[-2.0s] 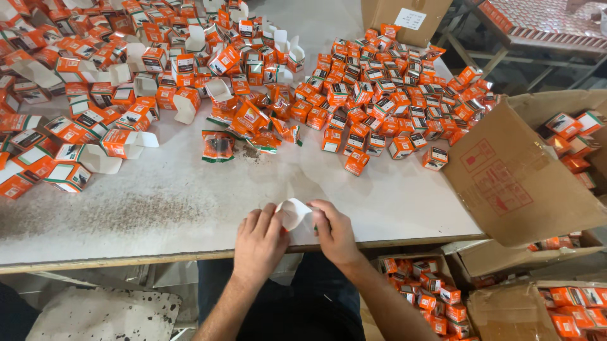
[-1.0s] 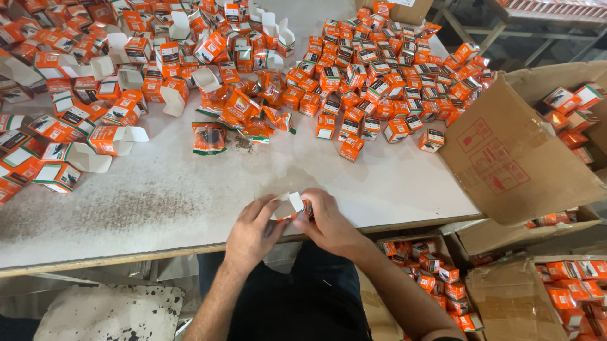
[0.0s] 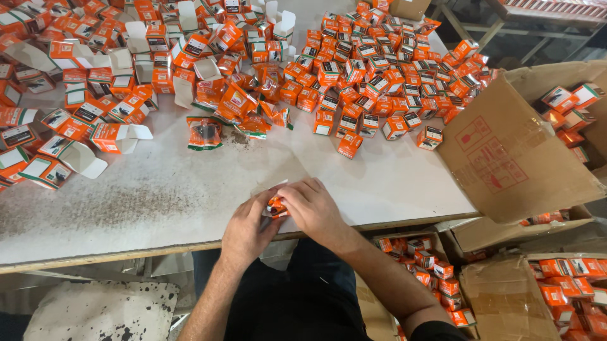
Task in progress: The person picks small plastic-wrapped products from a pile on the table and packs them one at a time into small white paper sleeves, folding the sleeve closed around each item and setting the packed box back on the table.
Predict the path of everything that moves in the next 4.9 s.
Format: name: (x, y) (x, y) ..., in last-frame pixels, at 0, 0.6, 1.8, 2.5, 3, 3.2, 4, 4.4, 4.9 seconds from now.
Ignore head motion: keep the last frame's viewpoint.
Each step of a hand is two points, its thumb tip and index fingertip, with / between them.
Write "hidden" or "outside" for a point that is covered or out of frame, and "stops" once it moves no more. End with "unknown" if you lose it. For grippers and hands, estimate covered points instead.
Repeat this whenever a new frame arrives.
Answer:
small orange and white box: (275, 206) (274, 198) (279, 206) (279, 203) (319, 130) stops
small orange and white box: (114, 138) (114, 138) (114, 138) (114, 138) (125, 146) (129, 149) (227, 200) (279, 206) (270, 206)
orange plastic-wrapped product: (204, 133) (204, 133) (204, 133) (204, 133) (204, 133) (204, 133) (271, 181) (302, 202) (286, 199)
left hand: (282, 220)/(274, 188) (277, 219)/(269, 198) (279, 220)/(265, 201) (280, 221)/(277, 207) (131, 140)/(139, 98) (134, 143)/(136, 117) (238, 216)/(205, 188) (274, 227)/(268, 203) (272, 221)/(259, 209)
right hand: (285, 205)/(280, 192) (282, 213)/(279, 196) (284, 212)/(280, 198) (284, 217)/(279, 204) (307, 174)/(305, 152) (249, 196)/(240, 174) (281, 202)/(264, 189) (287, 199)/(295, 184) (281, 203)/(283, 192)

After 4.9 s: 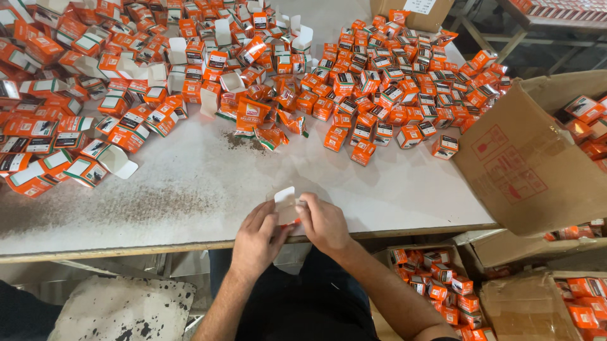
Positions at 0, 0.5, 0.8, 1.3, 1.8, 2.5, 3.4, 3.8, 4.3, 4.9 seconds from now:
small orange and white box: (286, 210) (289, 206) (283, 204) (284, 196) (286, 196) (287, 200) (295, 215) (293, 213) (294, 214) (322, 178)
orange plastic-wrapped product: (302, 206) (308, 204) (287, 208) (288, 199) hidden hidden hidden hidden hidden hidden
left hand: (288, 227)/(276, 214) (292, 224)/(284, 194) (290, 222)/(283, 196) (286, 224)/(279, 200) (282, 224)/(282, 205) (286, 224)/(288, 205) (291, 231)/(281, 208) (292, 231)/(289, 213) (292, 234)/(292, 222) (299, 233)/(285, 205)
right hand: (297, 210)/(299, 199) (320, 220)/(313, 201) (292, 216)/(288, 199) (287, 215)/(287, 202) (289, 220)/(289, 200) (298, 212)/(293, 202) (299, 221)/(293, 209) (303, 222)/(296, 213) (303, 228)/(295, 218) (311, 152)/(315, 132)

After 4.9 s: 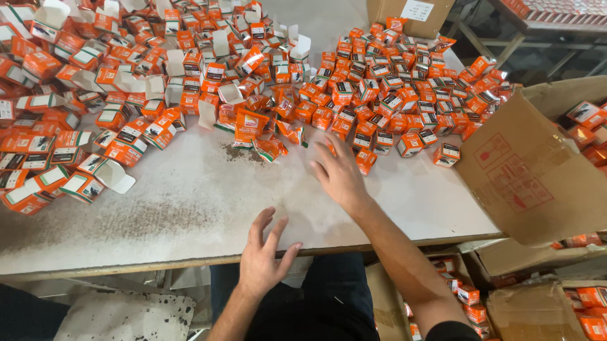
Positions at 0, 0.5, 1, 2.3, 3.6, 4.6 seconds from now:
small orange and white box: (322, 188) (343, 158) stops
orange plastic-wrapped product: (270, 148) (268, 166) (267, 188) (320, 216) (297, 225) (295, 226)
left hand: (300, 245)/(285, 216) (299, 248)/(286, 223) (266, 173)/(259, 152) (278, 244)/(277, 234) (297, 235)/(292, 213) (297, 242)/(290, 226)
right hand: (310, 162)/(314, 142) (263, 172)/(261, 151) (275, 199)/(266, 185) (308, 215)/(310, 205) (306, 224)/(302, 215) (308, 237)/(300, 222)

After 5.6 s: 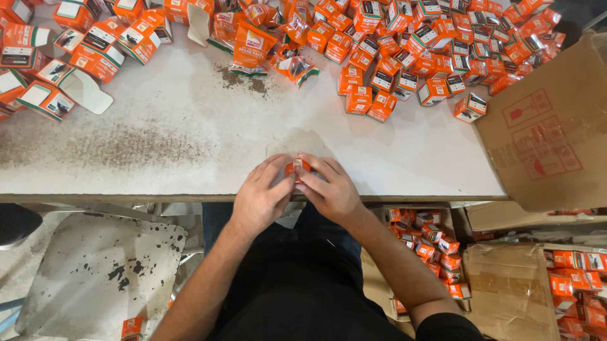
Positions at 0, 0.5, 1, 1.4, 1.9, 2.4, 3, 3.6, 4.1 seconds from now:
small orange and white box: (297, 169) (364, 115) stops
small orange and white box: hidden hidden hidden hidden hidden hidden (264, 86) (295, 145) (289, 152)
orange plastic-wrapped product: (296, 68) (296, 68) (304, 105) (306, 112) hidden hidden hidden hidden (320, 154)
left hand: (291, 188)/(291, 178) (297, 187)/(288, 162) (294, 186)/(286, 165) (292, 183)/(284, 162) outside outside (285, 93)/(274, 74) (277, 175)/(290, 150) (271, 171)/(276, 160)
right hand: (304, 186)/(298, 169) (304, 95)/(305, 70) (290, 111)/(298, 97) (310, 114)/(298, 98) (296, 127)/(290, 117) (281, 159)/(286, 153) (290, 145)/(284, 126) (302, 154)/(303, 145) (307, 146)/(305, 140)

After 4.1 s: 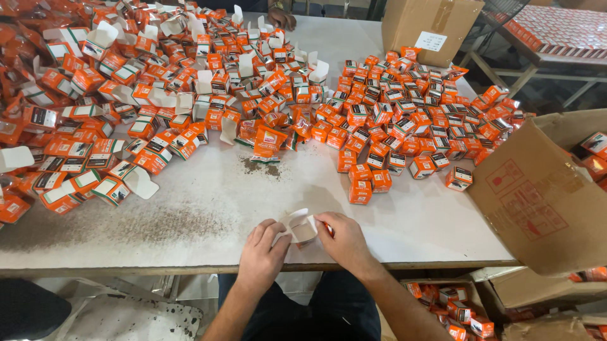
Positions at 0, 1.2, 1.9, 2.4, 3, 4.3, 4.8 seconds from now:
small orange and white box: (301, 227) (305, 225) (308, 230) (311, 230) (314, 238) (333, 204) (342, 187)
orange plastic-wrapped product: (328, 228) (305, 227) (309, 233) (311, 236) (314, 239) hidden hidden
orange plastic-wrapped product: hidden hidden hidden hidden hidden (280, 161) (263, 169)
left hand: (286, 245)/(290, 235) (306, 252)/(299, 215) (306, 251)/(304, 225) (308, 255)/(306, 235) (308, 256)/(302, 242) (309, 243)/(316, 220) (305, 244)/(303, 229)
right hand: (317, 222)/(315, 217) (301, 221)/(308, 212) (319, 235)/(317, 221) (314, 246)/(312, 227) (318, 244)/(318, 224) (339, 212)/(337, 196) (253, 178)/(251, 154)

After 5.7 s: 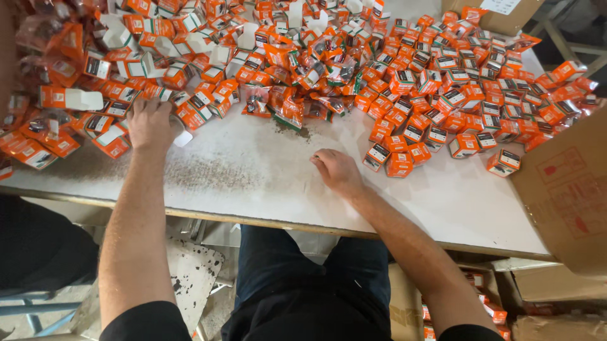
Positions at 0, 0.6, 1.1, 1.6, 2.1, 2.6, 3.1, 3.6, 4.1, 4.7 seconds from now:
small orange and white box: (171, 125) (311, 194) (322, 200) (327, 201) (330, 203) (333, 204) (329, 201) (329, 204) (332, 211) (332, 208)
orange plastic-wrapped product: (323, 175) (327, 204) (347, 204) (370, 215) (329, 208) (330, 211) (331, 202) hidden hidden hidden
left hand: (183, 99)/(183, 86) (304, 194)/(300, 186) (318, 211)/(307, 206) (327, 221)/(325, 191) (330, 224)/(330, 189) (330, 229)/(325, 198) (323, 226)/(329, 206) (329, 220)/(321, 208) (327, 227)/(317, 200) (322, 231)/(324, 213)
right hand: (309, 157)/(312, 155) (311, 201)/(320, 185) (338, 197)/(341, 193) (356, 224)/(374, 199) (339, 209)/(332, 195) (338, 219)/(337, 204) (337, 220)/(344, 200) (335, 218)/(332, 202) (335, 221)/(333, 205) (339, 223)/(336, 208)

